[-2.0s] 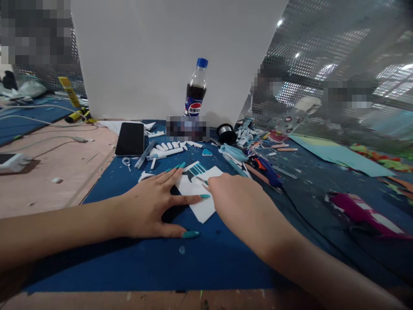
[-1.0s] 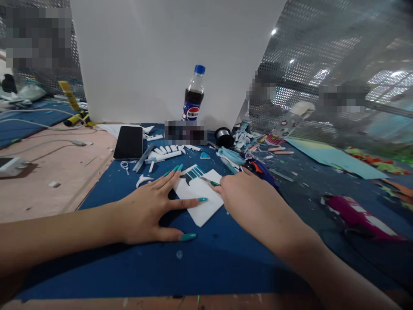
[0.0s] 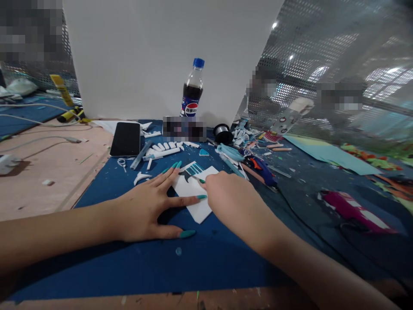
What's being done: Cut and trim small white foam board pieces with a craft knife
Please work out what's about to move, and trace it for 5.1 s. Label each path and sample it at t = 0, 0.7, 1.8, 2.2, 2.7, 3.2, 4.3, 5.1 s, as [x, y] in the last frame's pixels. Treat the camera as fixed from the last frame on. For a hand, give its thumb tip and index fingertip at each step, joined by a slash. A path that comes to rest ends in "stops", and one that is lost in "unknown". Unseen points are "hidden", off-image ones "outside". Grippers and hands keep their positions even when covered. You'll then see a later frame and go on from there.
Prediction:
white foam board with teal and black design: [194, 189] [194, 190] [194, 191] [195, 188] [198, 191] [198, 188] [183, 179] [182, 179]
green craft knife: [203, 182] [205, 184] [207, 187] [210, 184] [217, 173] [214, 162] [211, 153] [214, 179]
left hand: [183, 235]/[200, 198] [183, 234]/[200, 198] [182, 233]/[200, 197] [185, 232]/[198, 195] [181, 226]/[197, 187] [178, 220]/[202, 204] [180, 204]/[177, 164] [179, 203]/[178, 167]
right hand: [219, 192]/[215, 199] [219, 192]/[215, 198] [225, 198]/[218, 204] [218, 191]/[219, 199] [229, 190]/[225, 193] [202, 174]/[221, 173] [211, 155]/[213, 165] [207, 172]/[223, 189]

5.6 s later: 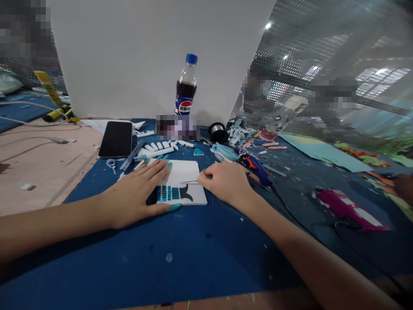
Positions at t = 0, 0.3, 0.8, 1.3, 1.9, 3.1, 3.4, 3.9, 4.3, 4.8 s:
right hand: [204, 174]/[215, 186] [202, 171]/[216, 185] [198, 170]/[217, 183] [202, 169]/[212, 180] [201, 170]/[210, 180] [197, 167]/[206, 180] [198, 170]/[206, 182] stops

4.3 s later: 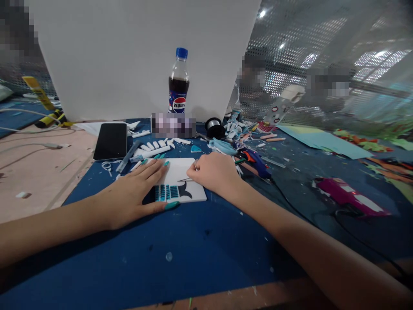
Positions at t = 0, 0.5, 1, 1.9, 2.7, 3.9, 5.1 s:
white foam board with teal and black design: [172, 177] [173, 178] [174, 178] [174, 178] [174, 178] [176, 218] [168, 191]
green craft knife: [190, 178] [191, 178] [194, 178] [199, 177] [200, 178] [203, 191] [194, 168]
right hand: [197, 167]/[205, 177] [199, 166]/[205, 175] [201, 166]/[209, 177] [207, 168]/[216, 177] [209, 166]/[219, 177] [198, 167]/[212, 179] [202, 156]/[207, 170]

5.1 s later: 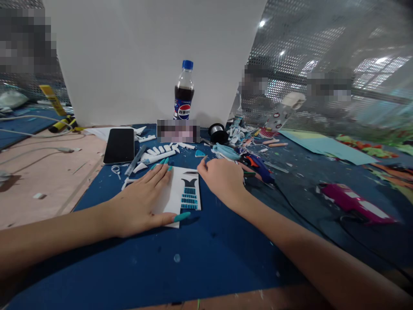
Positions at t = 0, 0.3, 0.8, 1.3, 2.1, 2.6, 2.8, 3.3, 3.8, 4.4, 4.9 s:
green craft knife: [198, 172] [197, 175] [196, 174] [195, 174] [194, 175] [194, 175] [194, 175] [195, 175] [198, 175] [203, 176] [208, 178]
right hand: [207, 161]/[211, 174] [206, 163]/[211, 177] [206, 160]/[211, 174] [205, 160]/[209, 172] [200, 163]/[206, 174] [200, 164]/[205, 174] [200, 164]/[206, 174] [202, 164]/[207, 175] [205, 165]/[209, 175] [216, 171]/[211, 172] [228, 174]/[214, 169]

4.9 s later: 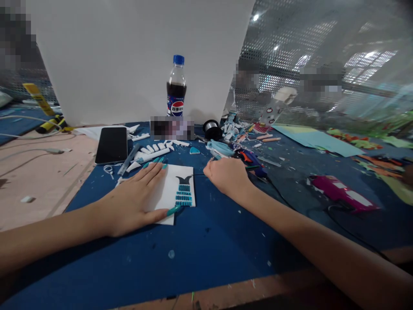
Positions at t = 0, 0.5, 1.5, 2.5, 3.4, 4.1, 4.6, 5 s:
white foam board with teal and black design: [168, 193] [169, 189] [170, 184] [171, 186] [172, 184] [166, 181] [168, 196] [166, 193]
green craft knife: [203, 174] [210, 143] [210, 166] [210, 168] [210, 168] [212, 170] [223, 169] [203, 167]
left hand: [167, 210]/[165, 169] [170, 216]/[167, 167] [171, 229]/[169, 161] unknown
right hand: [223, 170]/[209, 165] [210, 140]/[212, 169] [185, 164]/[207, 162] [190, 174]/[208, 164] [191, 166]/[205, 162] [191, 170]/[205, 163] [196, 161]/[209, 162] [203, 163]/[201, 170]

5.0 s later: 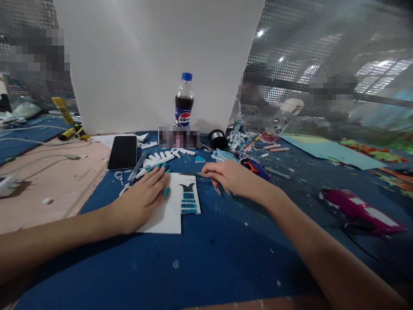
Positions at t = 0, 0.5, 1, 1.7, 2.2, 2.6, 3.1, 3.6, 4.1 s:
green craft knife: [208, 177] [206, 177] [196, 179] [191, 178] [197, 178] [205, 178] [207, 174] [193, 184] [191, 185]
right hand: [208, 173]/[206, 180] [215, 177]/[203, 181] [189, 177]/[204, 181] [197, 167]/[202, 176] [204, 167]/[210, 175] [211, 166]/[218, 174] [214, 161]/[221, 175] [198, 171]/[206, 181] [196, 174]/[202, 182]

